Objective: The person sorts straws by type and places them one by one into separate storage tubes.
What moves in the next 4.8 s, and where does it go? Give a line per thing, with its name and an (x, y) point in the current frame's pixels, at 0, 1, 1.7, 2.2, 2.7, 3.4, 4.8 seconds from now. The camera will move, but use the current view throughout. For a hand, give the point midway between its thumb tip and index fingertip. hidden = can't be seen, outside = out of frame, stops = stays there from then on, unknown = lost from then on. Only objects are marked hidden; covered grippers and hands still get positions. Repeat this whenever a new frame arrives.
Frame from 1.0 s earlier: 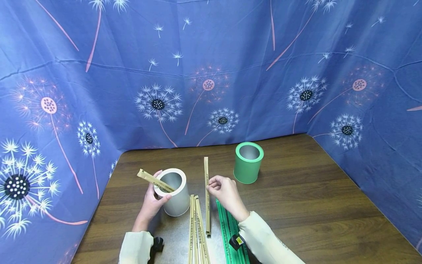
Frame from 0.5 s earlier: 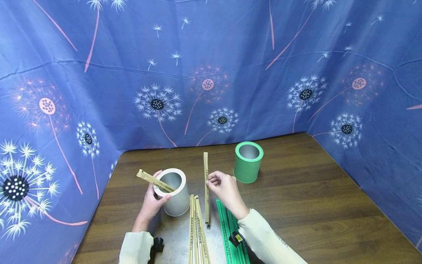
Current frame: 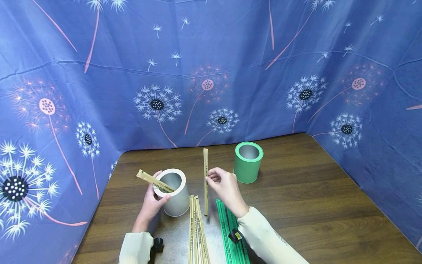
brown paper-wrapped straw: (206, 182) (203, 167) (203, 156) (197, 159) (188, 166) (182, 170) (180, 178)
right hand: (210, 178) (208, 166) (207, 159) (201, 160) (192, 166) (185, 172) (192, 175)

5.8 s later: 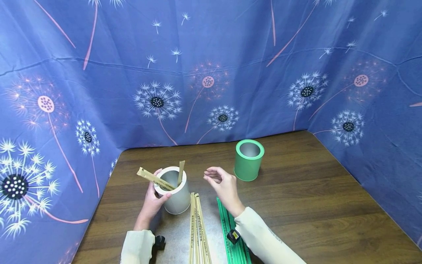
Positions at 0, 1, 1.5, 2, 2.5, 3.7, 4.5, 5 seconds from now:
right hand: (208, 175) (209, 191) (208, 195) (206, 202) (205, 209) (205, 223) (205, 227) (205, 227)

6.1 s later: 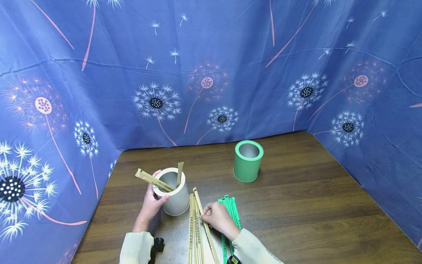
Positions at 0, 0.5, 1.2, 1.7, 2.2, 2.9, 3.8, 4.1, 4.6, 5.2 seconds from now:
brown paper-wrapped straw: (206, 225) (208, 219) (212, 200) (210, 188) (204, 176) (195, 162) (188, 163) (183, 168) (179, 172) (178, 171)
right hand: (205, 220) (208, 211) (212, 191) (211, 182) (207, 173) (198, 162) (190, 164) (186, 170) (181, 176) (180, 178)

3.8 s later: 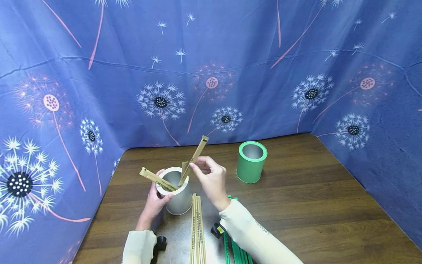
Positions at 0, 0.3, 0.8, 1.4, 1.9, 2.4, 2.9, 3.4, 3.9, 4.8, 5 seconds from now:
brown paper-wrapped straw: (192, 163) (187, 168) (183, 171) (181, 170) (179, 171) (170, 168) stops
right hand: (194, 164) (190, 170) (185, 175) (184, 178) (182, 176) (183, 176) (186, 177) (194, 178) (200, 182) (202, 189) (202, 191)

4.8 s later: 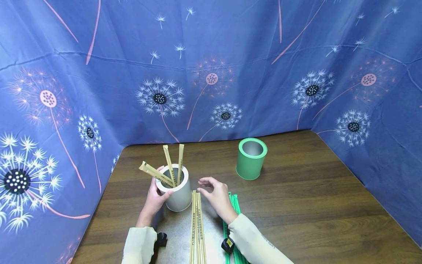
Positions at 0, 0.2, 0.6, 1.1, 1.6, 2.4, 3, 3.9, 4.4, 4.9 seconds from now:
brown paper-wrapped straw: (202, 227) (202, 227) (202, 227) (202, 227) (202, 227) (202, 227) (201, 228) (204, 225) (204, 222) (206, 215)
right hand: (202, 187) (202, 188) (203, 192) (203, 198) (203, 205) (204, 218) (204, 224) (207, 216) (205, 214) (207, 206)

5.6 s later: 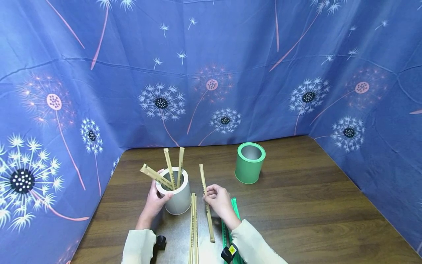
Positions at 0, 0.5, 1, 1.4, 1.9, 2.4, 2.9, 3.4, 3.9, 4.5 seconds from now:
brown paper-wrapped straw: (207, 203) (208, 192) (209, 180) (209, 168) (206, 159) (204, 158) (199, 158) (192, 161) (186, 163) (180, 168)
right hand: (208, 197) (210, 187) (210, 177) (210, 166) (207, 159) (206, 158) (200, 159) (192, 161) (185, 166) (181, 173)

